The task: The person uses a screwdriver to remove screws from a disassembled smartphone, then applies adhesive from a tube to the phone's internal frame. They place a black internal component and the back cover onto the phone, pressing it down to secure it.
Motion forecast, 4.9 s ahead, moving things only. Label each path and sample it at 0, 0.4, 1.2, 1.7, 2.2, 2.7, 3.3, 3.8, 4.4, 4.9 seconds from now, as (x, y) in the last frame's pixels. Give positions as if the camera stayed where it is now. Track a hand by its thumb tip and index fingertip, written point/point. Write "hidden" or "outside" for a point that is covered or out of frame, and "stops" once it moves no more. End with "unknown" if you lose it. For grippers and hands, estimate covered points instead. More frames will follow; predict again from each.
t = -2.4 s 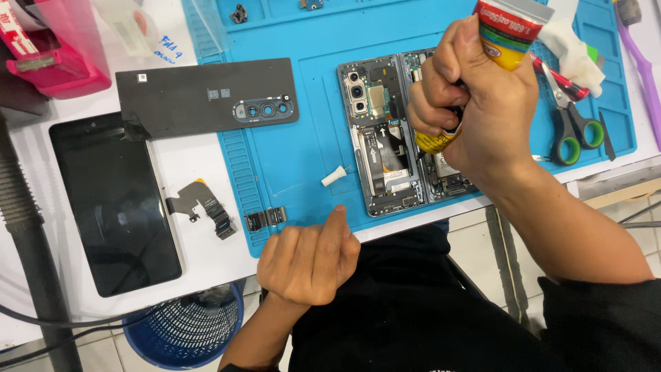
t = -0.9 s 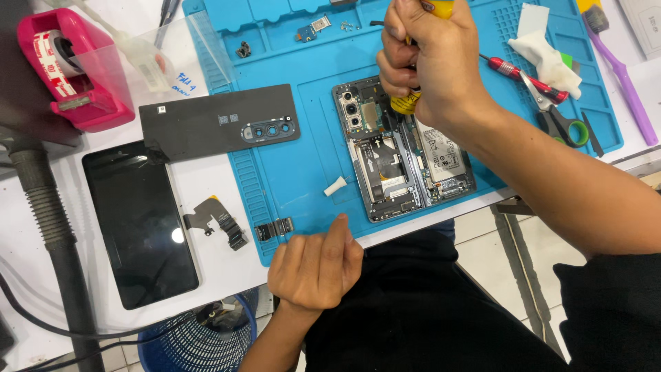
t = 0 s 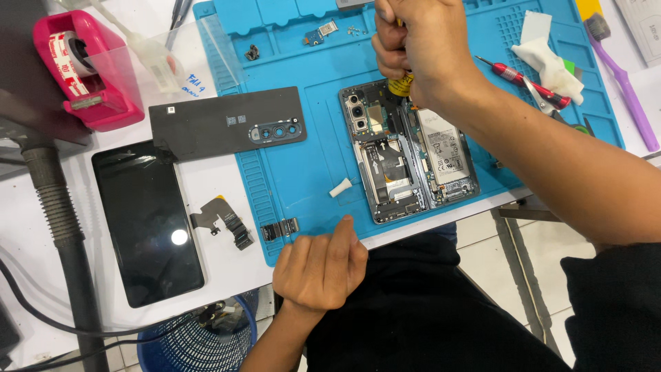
yellow T-7000 glue tube: (413, 31) (408, 27) (397, 15) (388, 10) (375, 10) (356, 12) (337, 18) (334, 24) (334, 29) (333, 37)
right hand: (384, 11)/(402, 21) (382, 3)/(399, 12) outside/(401, 8) outside/(384, 1) outside outside/(346, 0) outside/(318, 7) outside/(320, 13) outside/(316, 23) outside/(318, 40)

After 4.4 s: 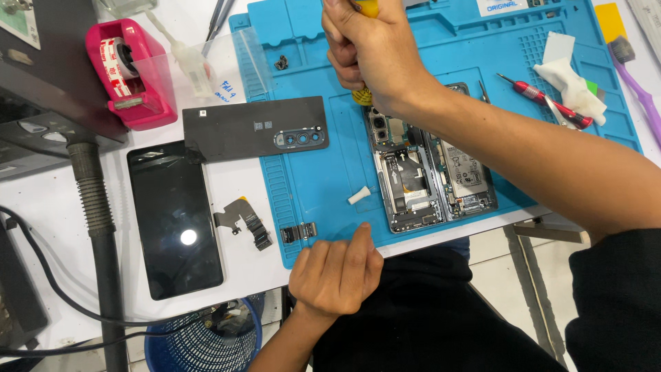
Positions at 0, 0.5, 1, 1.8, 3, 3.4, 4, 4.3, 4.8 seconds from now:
yellow T-7000 glue tube: (365, 43) (364, 51) (364, 63) (370, 84) (379, 124) (380, 138) (388, 158) (393, 165) (397, 173)
right hand: outside/(347, 37) (328, 5)/(348, 53) (326, 21)/(353, 69) (334, 48)/(358, 94) (342, 94)/(368, 135) (343, 110)/(366, 147) (352, 133)/(374, 165) (357, 142)/(374, 174) (364, 154)/(379, 185)

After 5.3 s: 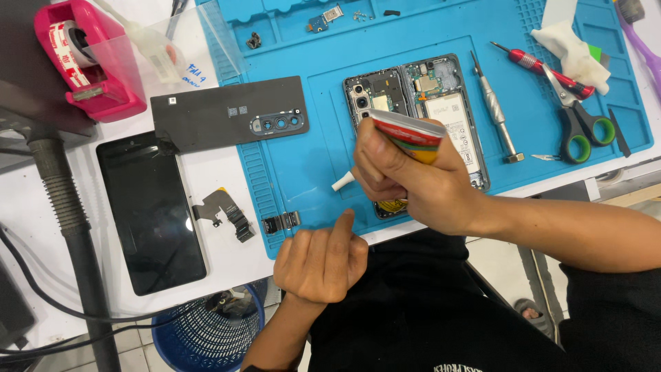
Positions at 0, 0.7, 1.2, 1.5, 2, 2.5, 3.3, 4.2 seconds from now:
yellow T-7000 glue tube: (401, 165) (497, 306) (264, 294) (324, 298) (377, 282) (397, 277) (406, 280) (243, 179)
small white glue cap: (343, 182) (343, 182) (343, 182) (367, 196) (422, 228) (439, 243) (442, 278) (237, 114)
left hand: (334, 234)/(349, 210) (451, 345)/(461, 254) (304, 278)/(303, 291) (369, 278)/(335, 312) (415, 274)/(373, 306) (432, 269)/(401, 299) (439, 285)/(403, 308) (273, 147)/(226, 154)
right hand: (371, 140)/(390, 174) outside/(541, 305) (398, 188)/(376, 190) (359, 181)/(336, 187) (423, 245)/(414, 224) (447, 261)/(438, 237) (444, 288)/(440, 281) (565, 160)/(558, 152)

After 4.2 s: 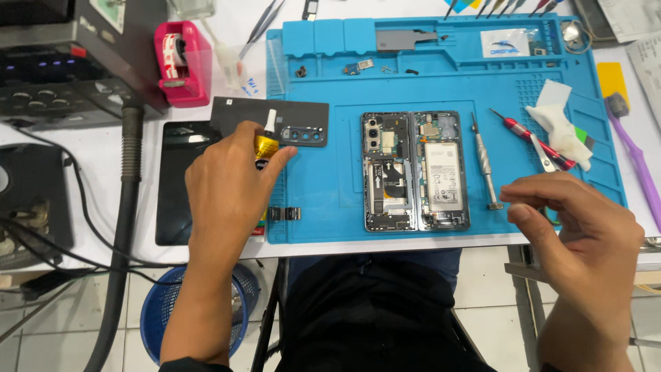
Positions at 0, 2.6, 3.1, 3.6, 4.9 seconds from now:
yellow T-7000 glue tube: (261, 170) (247, 188) stops
small white glue cap: (271, 121) (262, 131) stops
flat black internal phone component: (400, 40) (527, 75) (481, 185) (434, 166) (433, 168)
left hand: (291, 150)/(255, 148) (384, 189)/(368, 175) (473, 181)/(461, 190) (424, 165)/(413, 177) (415, 179)/(395, 177)
right hand: (514, 200)/(511, 195) (544, 81)/(541, 88) (497, 172)/(492, 185) (477, 220)/(470, 199) (453, 194)/(440, 185)

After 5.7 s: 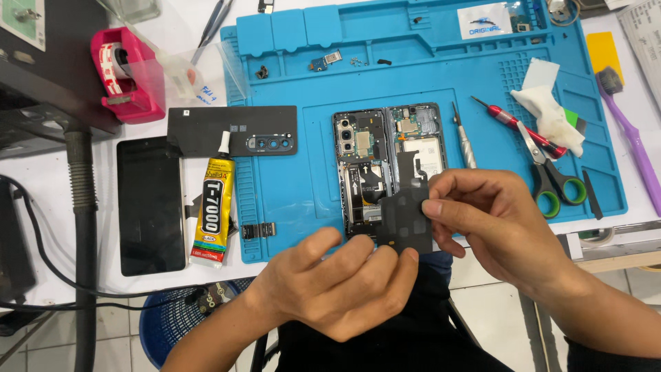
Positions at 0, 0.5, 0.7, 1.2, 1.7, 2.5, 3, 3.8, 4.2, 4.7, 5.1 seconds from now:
flat black internal phone component: (405, 212) (385, 183) (367, 160) (366, 157) (364, 159) (362, 162) (361, 160) (359, 157) (358, 156) (359, 160) (355, 150)
left hand: (409, 263)/(409, 259) (392, 233)/(392, 217) (380, 195)/(380, 200) (376, 192)/(367, 197) (361, 193)/(367, 194) (361, 192)/(364, 192) (370, 182)/(363, 187) (366, 198)/(364, 190) (369, 189)/(364, 187) (372, 178)/(362, 192) (370, 195)/(363, 196)
right hand: (427, 208)/(434, 217) (406, 189)/(419, 202) (417, 161)/(417, 176) (422, 130)/(403, 123) (415, 140)/(383, 133) (405, 147)/(372, 136) (397, 145)/(371, 135) (399, 139)/(371, 133) (411, 126)/(380, 123) (403, 138)/(374, 136) (432, 159)/(416, 138)

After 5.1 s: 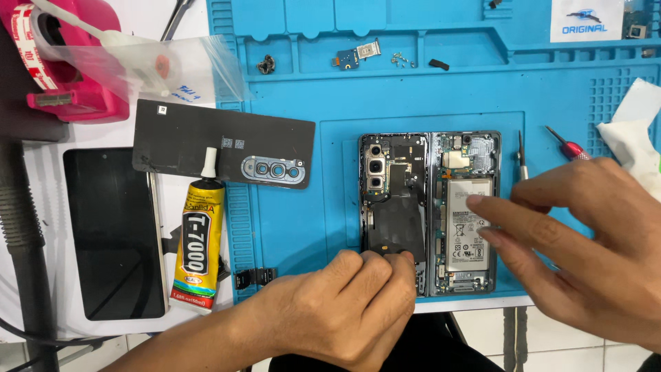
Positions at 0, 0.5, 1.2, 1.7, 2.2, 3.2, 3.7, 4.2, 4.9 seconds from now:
flat black internal phone component: (396, 215) (384, 236) (357, 246) (363, 252) (388, 240) (385, 241) (388, 239) (390, 247) (407, 240)
left hand: (414, 290)/(398, 271) (314, 287)/(341, 249) (291, 282)/(302, 261) (353, 252)/(374, 226) (363, 244)/(380, 224) (364, 244)/(380, 223) (369, 243)/(382, 223) (375, 250)/(402, 233) (398, 259)/(414, 236)
right hand: (495, 231)/(477, 199) (471, 251)/(414, 240) (379, 272)/(390, 266) (392, 290)/(406, 283) (448, 209)/(414, 192) (463, 195)/(424, 184) (479, 216)/(413, 205) (525, 240)/(480, 229) (550, 226)/(503, 216)

